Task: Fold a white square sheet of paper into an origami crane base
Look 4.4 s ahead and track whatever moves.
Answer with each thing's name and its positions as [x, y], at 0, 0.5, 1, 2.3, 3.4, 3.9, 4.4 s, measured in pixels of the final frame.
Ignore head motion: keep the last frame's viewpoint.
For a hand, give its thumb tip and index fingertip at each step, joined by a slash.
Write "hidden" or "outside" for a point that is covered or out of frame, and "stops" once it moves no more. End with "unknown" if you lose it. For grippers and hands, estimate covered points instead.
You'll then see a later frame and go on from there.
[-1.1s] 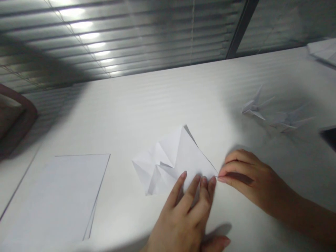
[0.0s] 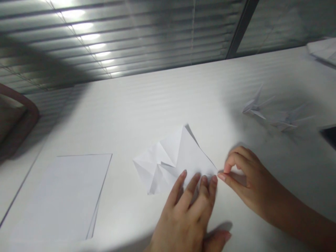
creased white origami paper: [175, 165] [175, 165] [175, 165] [175, 165] [174, 166] [180, 171] [201, 194]
left hand: [231, 238]/[218, 187] [229, 232]/[218, 184] [229, 231]/[216, 185] [227, 228]/[216, 184] [194, 224]/[192, 192] [165, 193]/[158, 166] [163, 206]/[171, 210]
right hand: [223, 170]/[229, 176] [220, 172]/[222, 169] [220, 169]/[225, 169] [216, 168]/[223, 169] [214, 168]/[221, 170] [210, 193]/[197, 173] [231, 215]/[219, 220]

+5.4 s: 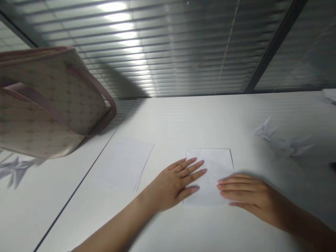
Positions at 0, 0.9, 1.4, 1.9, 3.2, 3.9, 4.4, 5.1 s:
creased white origami paper: [208, 176] [213, 176] [217, 172] [217, 170] [216, 168] stops
left hand: [197, 192]/[210, 172] [194, 198]/[203, 173] [205, 213]/[213, 193] [219, 232]/[213, 192] [226, 242]/[215, 198] [211, 225]/[213, 198] [207, 224]/[214, 200] [209, 224]/[211, 198]
right hand: [230, 202]/[219, 199] [227, 187]/[226, 188] [228, 185]/[229, 187] [225, 179]/[227, 179] [224, 191]/[210, 185] stops

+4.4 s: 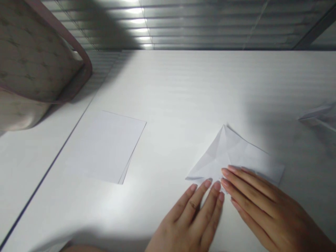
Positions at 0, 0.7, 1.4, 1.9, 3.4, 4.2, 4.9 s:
left hand: [211, 230]/[222, 202] [214, 232]/[220, 200] [223, 250]/[214, 196] outside/[219, 202] [230, 246]/[220, 197] [228, 250]/[202, 197] [209, 227]/[200, 194]

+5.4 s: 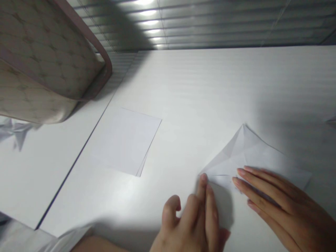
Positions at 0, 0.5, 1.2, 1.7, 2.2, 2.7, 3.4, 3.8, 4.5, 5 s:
creased white origami paper: [252, 162] [252, 162] [251, 162] [252, 161] [251, 161] [249, 163] [229, 169] [226, 165] [227, 156] [227, 155]
right hand: [254, 203]/[235, 184] [254, 203]/[234, 186] [256, 202]/[233, 185] [254, 203]/[233, 186] [253, 200]/[232, 184] [256, 194]/[238, 184] [293, 203]/[263, 186] [280, 186]/[262, 180] [267, 171]/[274, 176] [268, 170]/[278, 176]

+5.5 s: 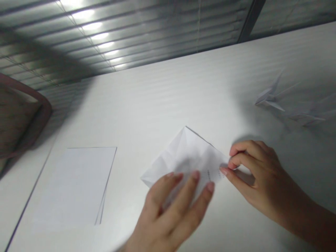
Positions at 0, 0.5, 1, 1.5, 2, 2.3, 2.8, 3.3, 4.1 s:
left hand: [187, 200]/[201, 185] [198, 212]/[214, 191] [195, 211]/[213, 190] [195, 210]/[211, 188] [196, 217]/[210, 190] [195, 213]/[209, 187] [192, 210]/[208, 189] [194, 210]/[211, 191] [193, 209]/[208, 188]
right hand: [226, 167]/[233, 172] [225, 167]/[233, 170] [226, 166]/[231, 171] [228, 165]/[237, 168] [233, 160]/[243, 165] [243, 152]/[245, 154] [236, 166]/[235, 165] [232, 161]/[235, 166] [234, 157]/[237, 161]

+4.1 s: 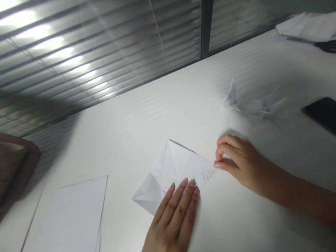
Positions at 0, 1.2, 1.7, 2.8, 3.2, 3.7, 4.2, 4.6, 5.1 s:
creased white origami paper: [171, 179] [174, 180] [174, 181] [177, 180] [187, 179] [196, 186] [189, 182] [190, 182] [193, 180]
left hand: [187, 221]/[200, 196] [190, 224]/[202, 198] [186, 227]/[200, 210] [184, 212]/[174, 184] [174, 225]/[184, 217] [179, 205]/[177, 178] [175, 204]/[173, 174] [173, 202]/[180, 178] [182, 218]/[193, 193]
right hand: [218, 160]/[220, 163] [236, 187]/[213, 170] [212, 199]/[191, 187] [213, 211]/[192, 193] [219, 217]/[199, 195] [218, 229]/[202, 216] [237, 203]/[211, 210] [223, 230]/[202, 229] [217, 203]/[206, 208]

